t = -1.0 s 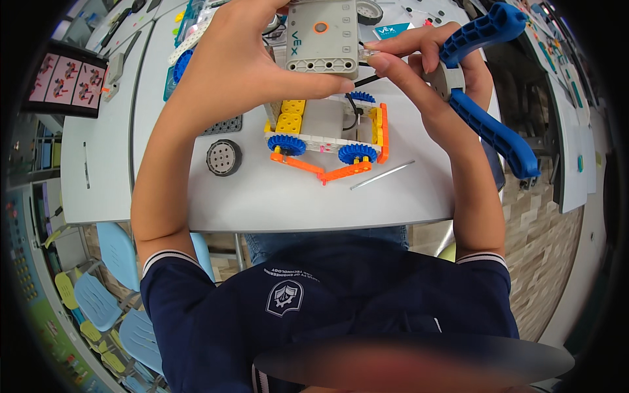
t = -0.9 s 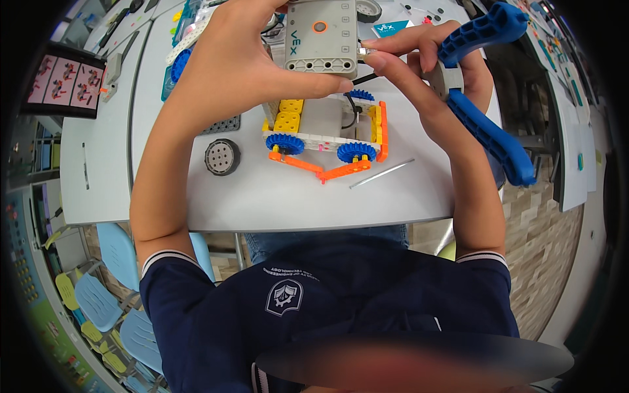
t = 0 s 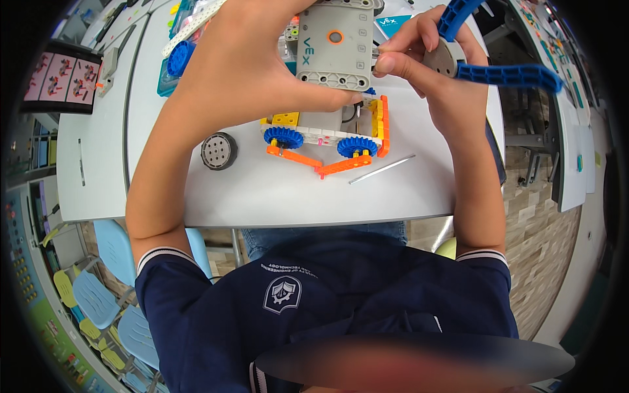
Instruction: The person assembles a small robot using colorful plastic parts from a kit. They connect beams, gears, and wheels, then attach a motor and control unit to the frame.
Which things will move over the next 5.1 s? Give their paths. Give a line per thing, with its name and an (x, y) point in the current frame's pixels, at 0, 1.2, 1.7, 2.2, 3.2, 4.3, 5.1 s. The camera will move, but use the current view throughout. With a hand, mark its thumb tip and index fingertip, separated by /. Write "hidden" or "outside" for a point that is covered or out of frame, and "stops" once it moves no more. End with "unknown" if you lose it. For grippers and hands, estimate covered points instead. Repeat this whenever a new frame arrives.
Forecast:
gray VEX control unit: (335, 45) (361, 76) (335, 49) (342, 60) (359, 59) (389, 32) (386, 33)
blue-handled pin pliers: (457, 57) (442, 48) (450, 49) (448, 49) (441, 50) (446, 27) (443, 27)
black motor cable with clear plug: (354, 108) hidden (354, 111) (352, 118) hidden (345, 72) (344, 73)
left hand: (344, 87)/outside (355, 76)/(391, 16) (326, 81)/outside (335, 88)/(376, 4) (358, 98)/outside (216, 57)/(212, 35) outside/(255, 1)
right hand: (371, 63)/(420, 43) (373, 81)/(411, 49) (387, 71)/(420, 54) (386, 79)/(422, 53) (384, 57)/(403, 49) (410, 21)/(400, 36) (411, 24)/(400, 37)

